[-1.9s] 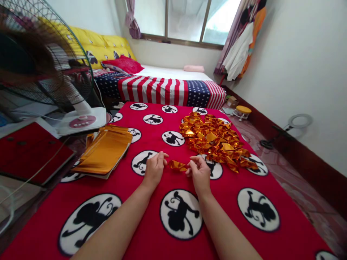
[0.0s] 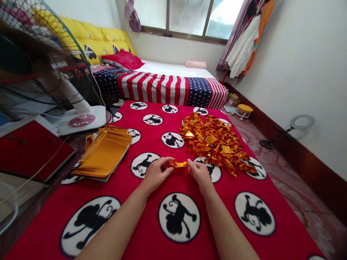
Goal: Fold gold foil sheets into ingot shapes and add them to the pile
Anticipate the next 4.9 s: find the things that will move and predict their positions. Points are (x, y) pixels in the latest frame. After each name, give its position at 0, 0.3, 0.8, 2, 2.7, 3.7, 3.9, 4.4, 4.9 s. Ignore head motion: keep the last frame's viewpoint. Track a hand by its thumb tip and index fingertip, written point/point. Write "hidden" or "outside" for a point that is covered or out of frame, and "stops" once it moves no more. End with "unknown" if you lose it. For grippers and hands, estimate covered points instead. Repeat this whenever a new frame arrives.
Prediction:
folded gold foil ingot: (178, 164) (179, 163) (178, 162) (182, 161) (216, 146) hidden hidden hidden hidden
left hand: (172, 169)/(175, 160) (171, 167)/(174, 164) (176, 171)/(181, 171) (172, 148)/(172, 140) (172, 148)/(172, 140) (171, 148)/(172, 141) (170, 150)/(171, 143) (120, 154)/(122, 147) (116, 156)/(114, 158)
right hand: (187, 159)/(190, 173) (189, 159)/(190, 171) (182, 168)/(184, 165) (188, 164)/(189, 164) (222, 154)/(222, 152) (178, 162)/(175, 161) stops

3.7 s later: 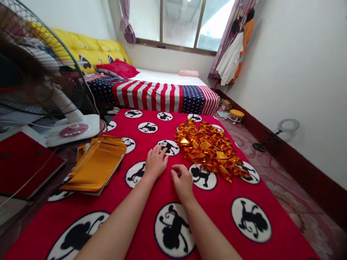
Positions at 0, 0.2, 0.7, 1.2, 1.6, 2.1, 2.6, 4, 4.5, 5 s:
gold foil sheet with white back: (96, 167) (96, 167) (96, 167) (99, 170) (100, 170) (102, 168) (158, 182) (165, 179) stops
left hand: (167, 156)/(167, 148) (165, 157)/(166, 151) (114, 165)/(116, 157) (110, 167)/(108, 169) (108, 164)/(106, 163) (104, 152)/(99, 150) (146, 169)/(144, 164) (153, 179)/(159, 169) (152, 181)/(161, 175) (156, 183)/(160, 175)

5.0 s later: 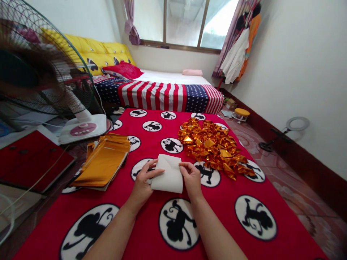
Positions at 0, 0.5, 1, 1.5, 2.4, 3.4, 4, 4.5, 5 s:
left hand: (160, 179)/(164, 171) (156, 179)/(165, 176) (153, 181)/(165, 176) (158, 183)/(165, 180) (161, 183)/(162, 187) (161, 174)/(161, 174) (161, 175)/(159, 177) stops
right hand: (181, 166)/(179, 165) (185, 174)/(178, 166) (182, 184)/(173, 174) (181, 184)/(173, 180) (176, 184)/(173, 183) (177, 175)/(174, 177) stops

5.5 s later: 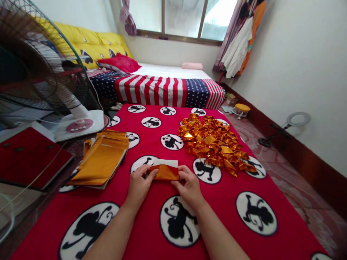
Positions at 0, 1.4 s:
right hand: (173, 181)/(174, 181) (177, 173)/(175, 173)

